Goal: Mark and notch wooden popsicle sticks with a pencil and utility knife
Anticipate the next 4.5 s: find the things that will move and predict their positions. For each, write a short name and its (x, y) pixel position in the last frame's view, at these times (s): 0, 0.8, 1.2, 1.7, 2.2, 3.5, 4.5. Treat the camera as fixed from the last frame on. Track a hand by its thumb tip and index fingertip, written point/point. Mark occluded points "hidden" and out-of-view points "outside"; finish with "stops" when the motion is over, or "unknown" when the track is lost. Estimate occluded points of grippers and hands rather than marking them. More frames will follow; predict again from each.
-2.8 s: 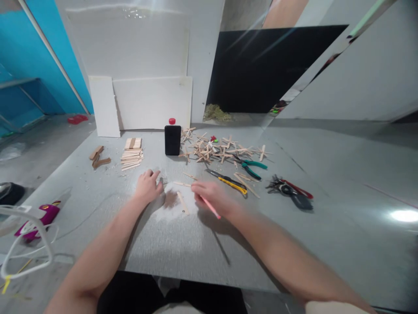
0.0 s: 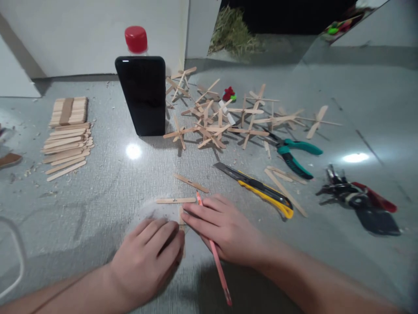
pink pencil: (214, 249) (215, 250) (246, 247) (220, 252) (257, 226) (257, 233) (254, 235)
wooden popsicle stick: (182, 224) (183, 230) stops
right hand: (195, 224)/(182, 218) (197, 225)/(181, 219) (211, 222)/(192, 221) (197, 226)/(184, 224) (222, 213)/(208, 221) (200, 228)/(210, 233) (198, 229)/(207, 232)

